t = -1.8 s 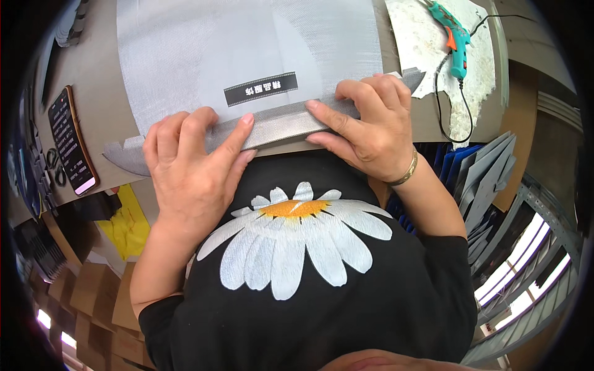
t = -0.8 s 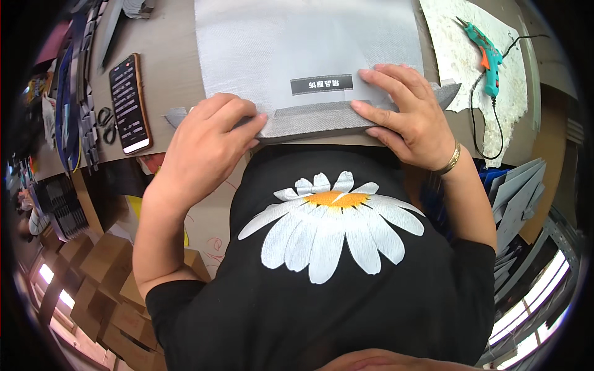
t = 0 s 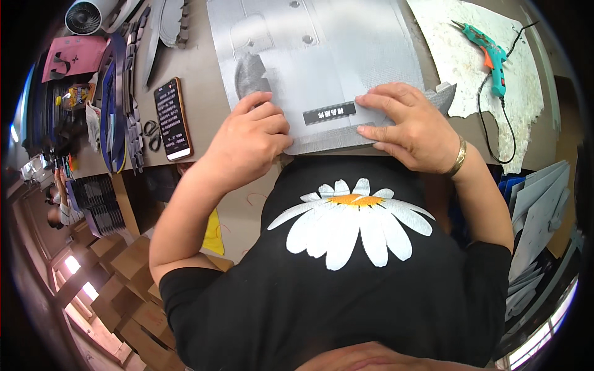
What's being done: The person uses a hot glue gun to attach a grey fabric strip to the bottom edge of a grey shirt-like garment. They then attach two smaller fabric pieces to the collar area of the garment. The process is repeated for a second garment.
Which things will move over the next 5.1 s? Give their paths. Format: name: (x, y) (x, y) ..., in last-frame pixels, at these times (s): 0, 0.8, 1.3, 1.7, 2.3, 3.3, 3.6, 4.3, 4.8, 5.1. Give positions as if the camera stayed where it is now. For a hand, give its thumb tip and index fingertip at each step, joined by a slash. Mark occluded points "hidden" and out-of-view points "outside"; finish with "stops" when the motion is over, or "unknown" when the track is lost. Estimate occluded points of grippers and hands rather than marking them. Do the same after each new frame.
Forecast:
grey fabric collar strip: (329, 140) (328, 142) (330, 140) (327, 142) (336, 139) (335, 136) (335, 128) (333, 131) stops
left hand: (271, 143)/(288, 139) (271, 114)/(249, 72) (280, 104)/(275, 65) (278, 96)/(271, 61) (290, 88)/(289, 60) (297, 93)/(299, 58) (299, 92)/(301, 59) (296, 84)/(301, 57) (298, 85)/(299, 62) (295, 85)/(299, 61)

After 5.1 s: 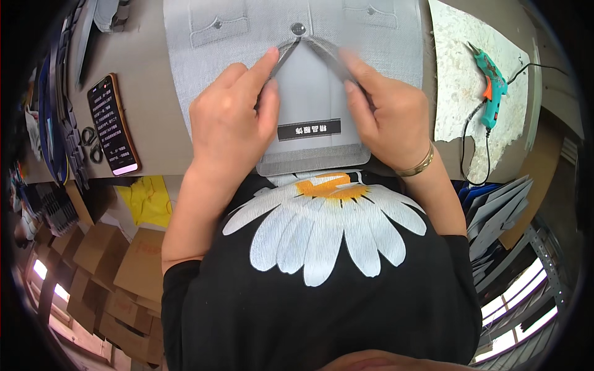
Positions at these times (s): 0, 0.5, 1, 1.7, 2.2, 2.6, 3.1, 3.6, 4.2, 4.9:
teal hot glue gun: (494, 82) (494, 82) (494, 82) (488, 74) (570, 156) (361, 107) (317, 124) (329, 95) (341, 75) (352, 55)
left hand: (266, 86)/(275, 56) (262, 88)/(274, 57) (264, 80)/(270, 48) (236, 102)/(224, 61) (234, 104)/(218, 55) (223, 110)/(197, 64) (229, 103)/(202, 56) (231, 99)/(206, 52) (243, 97)/(239, 62) (245, 72)/(243, 50)
right hand: (349, 88)/(341, 56) (342, 81)/(330, 52) (339, 73)/(330, 47) (478, 94)/(485, 89) (542, 164)/(548, 118) (369, 151)/(358, 86) (323, 153)/(324, 109) (323, 126)/(339, 93) (335, 105)/(357, 76) (343, 82)/(359, 54)

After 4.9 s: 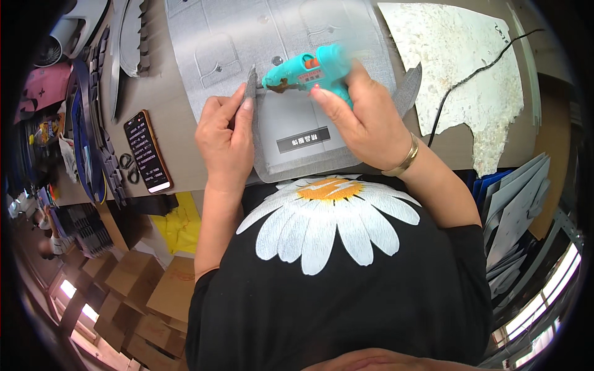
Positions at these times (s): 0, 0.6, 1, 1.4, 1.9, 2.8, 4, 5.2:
teal hot glue gun: (317, 72) (416, 91) (395, 97) (385, 94) (385, 96) (417, 102) (370, 89) (400, 124)
left hand: (248, 101)/(244, 85) (252, 103)/(250, 81) (263, 97)/(260, 80) (270, 84)/(265, 80) (271, 82)/(271, 75) (254, 110)/(252, 98) (258, 116)/(269, 92) (261, 113)/(265, 87)
right hand: (314, 96)/(327, 70) (412, 109)/(411, 85) (382, 121)/(388, 97) (375, 119)/(381, 95) (374, 121)/(379, 96) (411, 130)/(411, 102) (368, 114)/(380, 89) (404, 143)/(414, 121)

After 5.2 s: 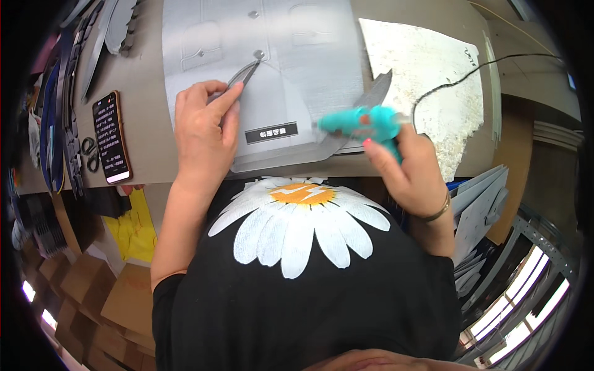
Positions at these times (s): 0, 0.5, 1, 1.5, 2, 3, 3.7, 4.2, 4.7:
grey fabric collar strip: (276, 157) (283, 157) (288, 159) (289, 159) (275, 158) (275, 158) (276, 158) (273, 154) (265, 140)
teal hot glue gun: (368, 125) (439, 118) (428, 114) (444, 103) (430, 113) stops
left hand: (234, 106)/(243, 80) (367, 104)/(343, 43) (359, 103)/(337, 40) (356, 103)/(349, 35) (235, 87)/(241, 65) (243, 89)/(253, 72) (250, 81)/(254, 71) (245, 78)/(250, 66) (240, 74)/(244, 62)
right hand: (370, 144)/(380, 125) (432, 141)/(439, 118) (420, 131)/(433, 113) (449, 114)/(443, 103) (383, 116)/(403, 101) (299, 91)/(288, 74) (281, 72)/(286, 74) (275, 66)/(277, 60) (274, 60)/(271, 55)

